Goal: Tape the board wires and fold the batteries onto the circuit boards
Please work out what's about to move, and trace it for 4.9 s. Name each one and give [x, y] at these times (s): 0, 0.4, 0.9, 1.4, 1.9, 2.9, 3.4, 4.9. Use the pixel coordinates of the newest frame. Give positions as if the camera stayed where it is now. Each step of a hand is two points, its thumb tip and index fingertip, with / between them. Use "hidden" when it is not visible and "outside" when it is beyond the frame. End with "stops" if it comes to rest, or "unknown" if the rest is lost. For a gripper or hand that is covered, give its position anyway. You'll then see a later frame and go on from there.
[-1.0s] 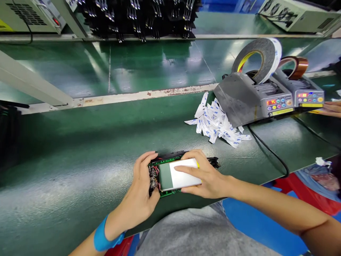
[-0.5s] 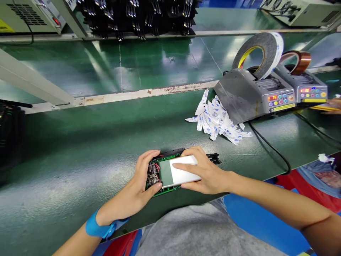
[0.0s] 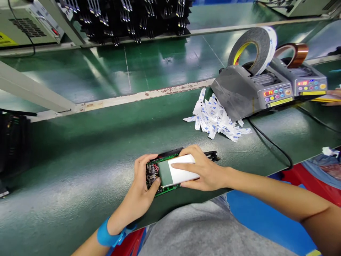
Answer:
white battery with green end: [178, 171] [179, 172] [179, 171] [180, 170] [179, 169] [177, 170] [178, 171] [173, 175]
green circuit board in black housing: [174, 172] [174, 174] [174, 173] [173, 173] [173, 173] [172, 173] [173, 172] [169, 178]
left hand: [156, 174]/[155, 158] [154, 182]/[160, 169] [148, 186]/[161, 173] [151, 183]/[160, 174] [155, 196]/[162, 189] [165, 191]/[165, 175] [165, 190]/[176, 178] [154, 162]/[158, 152]
right hand: [182, 183]/[172, 167] [182, 183]/[173, 167] [182, 182]/[176, 168] [183, 181]/[177, 168] [183, 181]/[177, 168] [179, 183]/[172, 165] [177, 182]/[170, 166] [157, 163]/[155, 163]

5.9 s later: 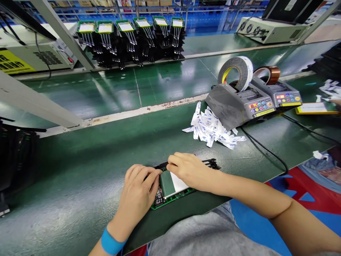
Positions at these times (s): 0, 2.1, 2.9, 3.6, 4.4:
strip of yellow translucent tape: hidden [205, 146] [166, 175] [169, 174] [170, 175]
right hand: [173, 169]/[173, 172] [212, 144]/[214, 146] [169, 173]/[169, 170] [170, 180]/[170, 164] [175, 176]/[171, 169]

